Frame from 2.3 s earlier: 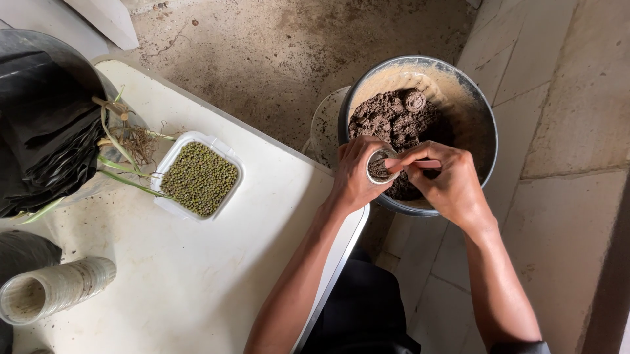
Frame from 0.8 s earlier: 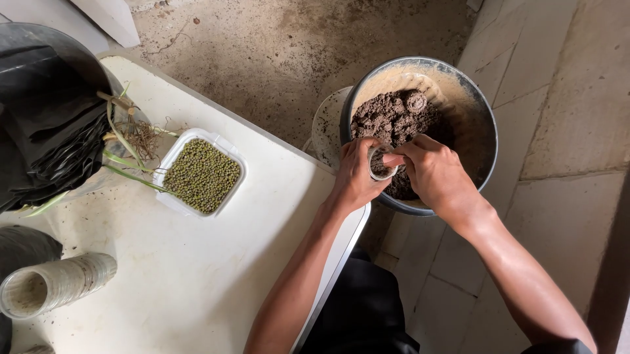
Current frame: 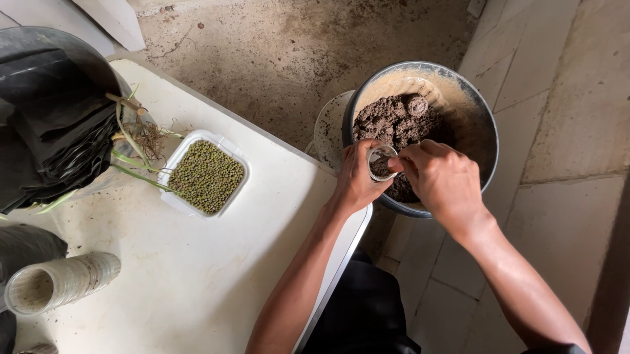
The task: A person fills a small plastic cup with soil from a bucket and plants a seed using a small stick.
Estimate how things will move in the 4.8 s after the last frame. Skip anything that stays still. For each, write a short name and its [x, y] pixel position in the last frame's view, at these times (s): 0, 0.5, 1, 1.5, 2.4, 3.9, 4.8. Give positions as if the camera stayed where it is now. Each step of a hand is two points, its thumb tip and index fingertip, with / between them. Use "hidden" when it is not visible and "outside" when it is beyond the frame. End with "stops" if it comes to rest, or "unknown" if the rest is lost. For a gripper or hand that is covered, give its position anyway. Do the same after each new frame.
small clear plastic cup: [382, 162] [380, 164] [371, 156] [371, 158] [381, 157] [365, 145] [368, 145]
small pink spoon-like stick: [394, 163] [391, 160] [402, 124] [385, 118] hidden [371, 135] hidden
left hand: [390, 174]/[378, 148] [390, 171]/[379, 146] [386, 164]/[365, 142] [390, 162]/[365, 143] [392, 164]/[374, 143] [378, 153]/[352, 129] [381, 154]/[359, 128]
right hand: [402, 163]/[403, 160] [399, 159]/[398, 158] [408, 125]/[398, 117] [398, 117]/[393, 118] [383, 137]/[392, 135] [381, 132]/[390, 136] [375, 152]/[384, 146]

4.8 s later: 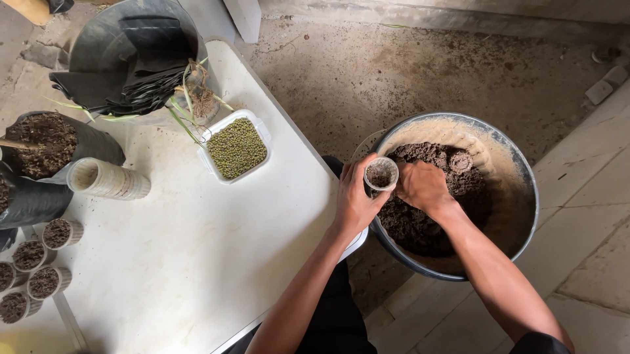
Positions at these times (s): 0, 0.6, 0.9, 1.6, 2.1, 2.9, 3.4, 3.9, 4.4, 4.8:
small clear plastic cup: [381, 174] [380, 173] [382, 175] [385, 177] [366, 186] [227, 294] [186, 351] [189, 327] [204, 309] [198, 317]
small pink spoon-like stick: hidden hidden hidden hidden [400, 168] [312, 202] [199, 324] [193, 317] [206, 298] [198, 310]
left hand: [391, 188]/[376, 154] [390, 187]/[374, 156] [393, 188]/[376, 157] [397, 195]/[378, 158] [380, 203]/[361, 167] [247, 310]/[216, 270] outside/[169, 325] [209, 333]/[164, 301] [224, 312]/[190, 291] [218, 320]/[183, 298]
right hand: [399, 190]/[410, 187] [401, 180]/[397, 172] [404, 177]/[395, 169] [408, 183]/[403, 158] [409, 170]/[409, 159] [330, 202]/[326, 204] [212, 318]/[210, 314] [223, 315]/[193, 314] [245, 289]/[205, 293] [228, 302]/[199, 307]

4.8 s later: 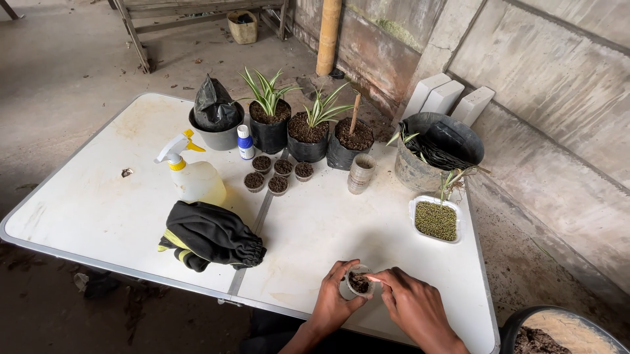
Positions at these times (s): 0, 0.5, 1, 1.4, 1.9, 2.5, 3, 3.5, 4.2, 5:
small pink spoon-like stick: [367, 276] [365, 276] [369, 284] [369, 288] [366, 287] [356, 296] [360, 297] [355, 293] stops
left hand: [370, 295]/[360, 262] [367, 297]/[358, 267] [366, 298]/[356, 272] [367, 299]/[354, 274] [369, 302]/[353, 275] [364, 304]/[352, 280] [367, 305]/[357, 281] [367, 303]/[354, 279] [362, 297]/[352, 268] [355, 298]/[355, 273]
right hand: [389, 292]/[371, 276] [381, 285]/[375, 277] [379, 290]/[376, 284] [378, 288]/[382, 289] [387, 302]/[366, 292] [370, 303]/[360, 304] [382, 305]/[362, 301] [376, 301]/[361, 297] [366, 301]/[360, 308] [359, 299]/[353, 304]

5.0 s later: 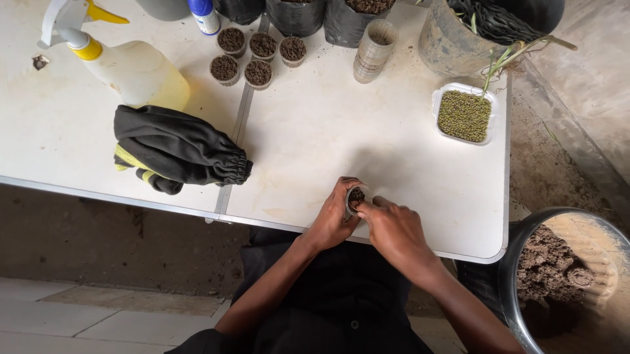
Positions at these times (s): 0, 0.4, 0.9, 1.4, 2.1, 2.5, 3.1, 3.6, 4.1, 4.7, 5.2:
right hand: [366, 215]/[358, 218] [372, 209]/[370, 213] [367, 223]/[364, 222] [374, 218]/[361, 216] [368, 225]/[362, 226] [370, 218]/[366, 221] [379, 217]/[375, 212] [373, 213]/[374, 210] [373, 215]/[372, 203] [376, 212]/[367, 202] [379, 208]/[367, 198]

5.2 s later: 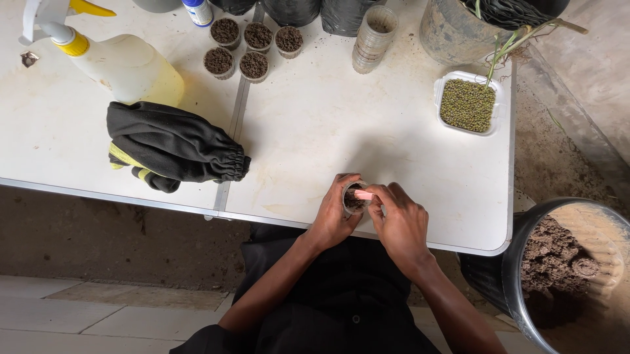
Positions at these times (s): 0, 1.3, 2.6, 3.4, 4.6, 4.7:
small pink spoon-like stick: [363, 196] [364, 198] [360, 207] [361, 205] [362, 211] [364, 211]
left hand: [360, 207]/[360, 176] [361, 209]/[363, 177] [370, 214]/[358, 183] [367, 211]/[358, 184] stops
right hand: [379, 202]/[367, 193] [374, 211]/[367, 215] [373, 217]/[362, 207] [370, 209]/[377, 226] [369, 210]/[365, 220] [373, 216]/[371, 226]

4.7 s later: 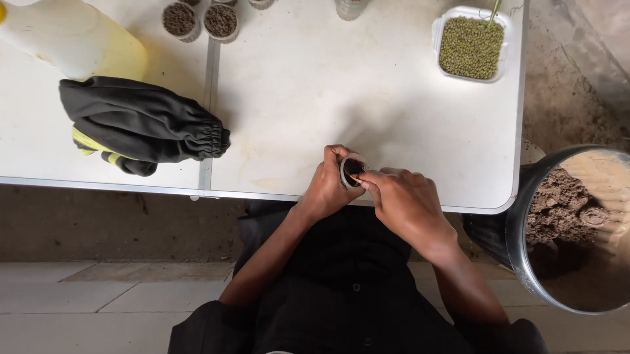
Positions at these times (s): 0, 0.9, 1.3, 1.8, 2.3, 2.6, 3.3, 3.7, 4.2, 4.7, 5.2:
small clear plastic cup: [353, 171] [353, 169] [353, 165] [337, 161] [295, 151] [295, 151] [311, 160] [315, 157] [312, 159] stops
small pink spoon-like stick: [358, 179] [353, 178] [353, 176] [338, 177] [296, 165] [296, 161] [311, 173] [314, 173] [317, 159] [319, 159] [314, 158]
left hand: [365, 181]/[349, 155] [364, 187]/[359, 143] [364, 182]/[356, 138] [355, 172]/[336, 136] [310, 160]/[288, 128] [313, 159]/[288, 127] [330, 171]/[315, 136] [330, 169]/[313, 129] [326, 173]/[306, 133] [323, 171]/[303, 131] [324, 170]/[301, 129]
right hand: [367, 184]/[366, 194] [366, 183]/[360, 188] [361, 183]/[360, 188] [353, 180]/[337, 176] [304, 163]/[309, 173] [305, 163]/[308, 169] [320, 174]/[321, 182] [324, 175]/[322, 180] [323, 170]/[323, 167] [326, 166]/[325, 163] [329, 163]/[325, 158]

